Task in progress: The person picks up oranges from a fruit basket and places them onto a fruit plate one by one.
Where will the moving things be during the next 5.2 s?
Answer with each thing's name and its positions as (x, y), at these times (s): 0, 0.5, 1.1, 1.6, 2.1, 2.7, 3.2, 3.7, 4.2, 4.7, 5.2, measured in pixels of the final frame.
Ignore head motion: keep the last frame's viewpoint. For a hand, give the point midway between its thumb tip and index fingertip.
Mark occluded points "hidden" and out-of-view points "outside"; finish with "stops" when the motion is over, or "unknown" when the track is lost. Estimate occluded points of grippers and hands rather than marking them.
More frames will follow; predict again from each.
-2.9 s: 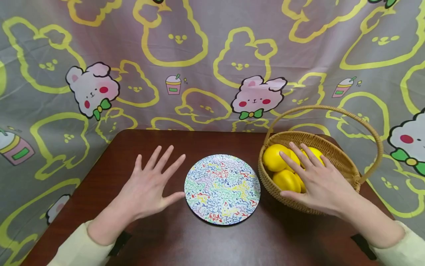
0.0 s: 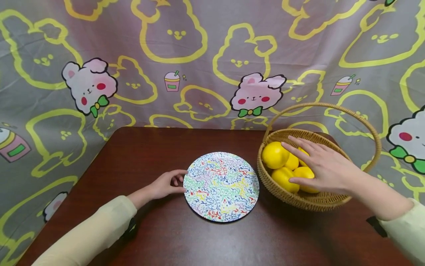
yellow-orange citrus fruit: (275, 155) (275, 155) (275, 155) (275, 155) (275, 155) (275, 155) (274, 155) (274, 155) (284, 149) (290, 148) (275, 153)
right hand: (285, 163) (289, 156) (286, 150) (281, 147) (276, 150) (273, 154) (271, 154) (272, 154) (282, 150) (288, 147) (272, 154)

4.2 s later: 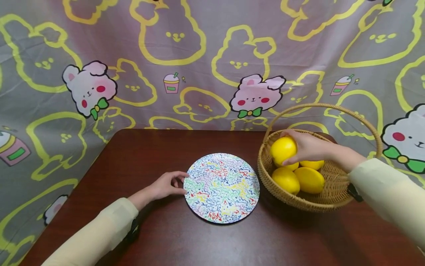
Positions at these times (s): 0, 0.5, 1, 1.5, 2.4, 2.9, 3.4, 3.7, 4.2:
yellow-orange citrus fruit: (284, 150) (290, 149) (274, 154) (243, 159) (218, 169) (210, 170) (208, 163) stops
right hand: (282, 150) (287, 148) (272, 155) (241, 161) (216, 171) (208, 170) (207, 163) stops

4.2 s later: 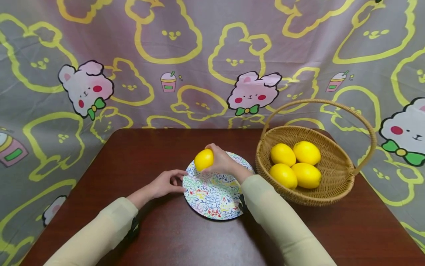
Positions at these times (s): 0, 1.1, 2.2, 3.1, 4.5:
right hand: (203, 160) (204, 160) (203, 155) (251, 142) (281, 144)

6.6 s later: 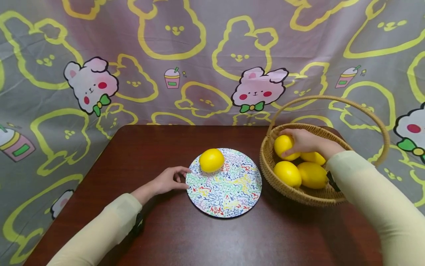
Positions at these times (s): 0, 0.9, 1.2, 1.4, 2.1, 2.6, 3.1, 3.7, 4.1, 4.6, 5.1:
yellow-orange citrus fruit: (286, 147) (289, 139) (290, 139) (291, 139) (291, 144) (292, 146) (287, 151) (263, 150) (247, 152) (234, 165) (215, 178)
right hand: (280, 145) (284, 137) (286, 137) (285, 137) (286, 141) (287, 143) (281, 148) (258, 148) (242, 151) (228, 164) (210, 175)

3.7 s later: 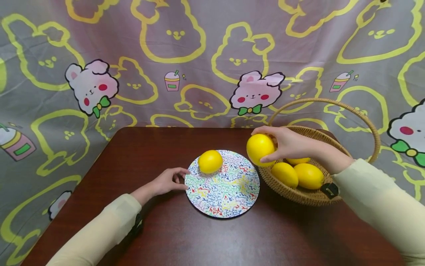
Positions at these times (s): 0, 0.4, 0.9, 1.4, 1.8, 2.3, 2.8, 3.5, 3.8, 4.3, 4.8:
yellow-orange citrus fruit: (261, 150) (245, 152) (233, 164) (214, 178) (207, 181) (202, 183) (201, 183) (196, 180) stops
right hand: (256, 148) (240, 151) (227, 163) (210, 175) (202, 178) (197, 181) stops

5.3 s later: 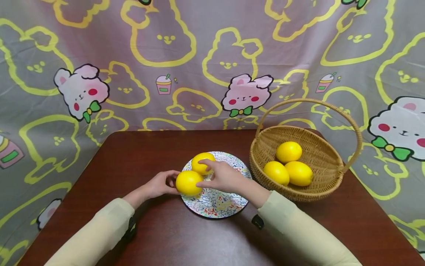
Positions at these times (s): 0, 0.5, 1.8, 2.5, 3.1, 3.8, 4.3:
right hand: (197, 174) (210, 167) (274, 149) (276, 157) (275, 166) (274, 170) (273, 171)

